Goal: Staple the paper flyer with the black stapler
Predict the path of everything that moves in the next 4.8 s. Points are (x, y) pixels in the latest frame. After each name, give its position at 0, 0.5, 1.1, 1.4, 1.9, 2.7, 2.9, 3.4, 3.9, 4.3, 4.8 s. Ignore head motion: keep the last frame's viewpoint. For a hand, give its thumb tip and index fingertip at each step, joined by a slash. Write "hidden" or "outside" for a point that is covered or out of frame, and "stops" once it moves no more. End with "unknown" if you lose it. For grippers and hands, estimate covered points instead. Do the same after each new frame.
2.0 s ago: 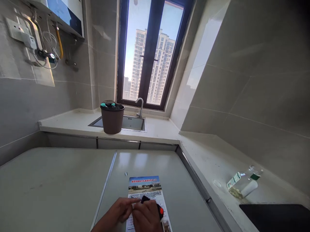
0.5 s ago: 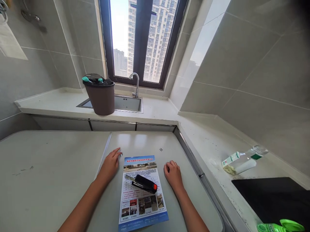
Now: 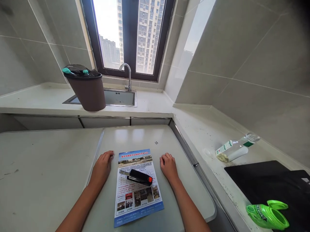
black stapler with orange button: (140, 177) (140, 177) (140, 177) (140, 178) (140, 177) (140, 177) (140, 177) (142, 180) (141, 188) (161, 155) (161, 155)
small strip of staples: (117, 160) (122, 172) hidden hidden hidden hidden hidden hidden hidden hidden hidden
left hand: (111, 158)/(115, 155) (120, 167)/(124, 163) (126, 171)/(126, 169) (129, 175)/(129, 173) (127, 175)/(130, 172) (128, 176)/(130, 175) (127, 176)/(128, 175) (128, 183)/(129, 172) (133, 186)/(137, 177) (121, 164)/(121, 156) (120, 165)/(123, 163)
right hand: (162, 158)/(161, 162) (164, 156)/(165, 164) (150, 174)/(149, 170) (142, 185)/(140, 174) (143, 184)/(140, 174) (142, 185)/(140, 175) (143, 182)/(141, 175) (145, 184)/(143, 178) (140, 196)/(141, 184) (161, 156)/(162, 154) (162, 155)/(162, 152)

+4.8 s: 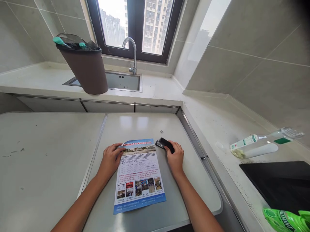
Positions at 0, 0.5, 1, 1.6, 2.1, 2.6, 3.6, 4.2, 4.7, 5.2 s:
black stapler with orange button: (166, 144) (165, 145) (162, 149) (159, 152) (158, 152) (157, 152) (157, 152) (158, 152) (163, 149) (160, 150)
blue and white paper flyer: (139, 173) (137, 174) (132, 174) stops
left hand: (122, 151)/(126, 150) (123, 151)/(125, 147) (120, 149)/(117, 145) (122, 150)/(118, 146) (122, 150)/(119, 148) (122, 150)/(119, 148) (121, 150)/(119, 148) (120, 151)/(119, 149) (120, 151)/(119, 147) (120, 151)/(122, 147)
right hand: (167, 145)/(167, 141) (168, 147)/(164, 140) (163, 147)/(160, 145) (159, 151)/(154, 146) (159, 151)/(152, 147) (158, 151)/(152, 148) (158, 151)/(151, 149) (159, 153)/(149, 150) (159, 156)/(148, 150) (158, 152)/(154, 144)

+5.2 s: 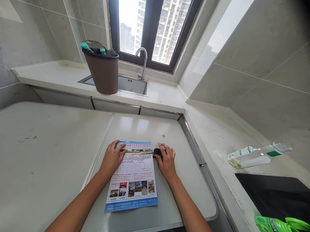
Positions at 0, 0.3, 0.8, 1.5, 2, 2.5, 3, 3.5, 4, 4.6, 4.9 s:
black stapler with orange button: (160, 153) (162, 150) (138, 157) (159, 163) (165, 161) (166, 164) stops
blue and white paper flyer: (133, 174) (133, 174) (130, 175) (162, 173) (168, 172) (169, 172) (169, 172) (169, 172) (169, 172) (169, 172) (160, 170)
left hand: (124, 149)/(126, 145) (124, 149)/(126, 144) (118, 146)/(121, 139) (113, 147)/(109, 139) stops
right hand: (160, 154)/(157, 145) (163, 152)/(163, 145) (140, 159)/(140, 156) (160, 165)/(159, 162) (164, 164)/(165, 162) (182, 146)/(184, 153) (181, 148)/(183, 154) (181, 148)/(183, 154) (181, 146)/(182, 152) (161, 144)/(161, 136) (158, 142)/(159, 134)

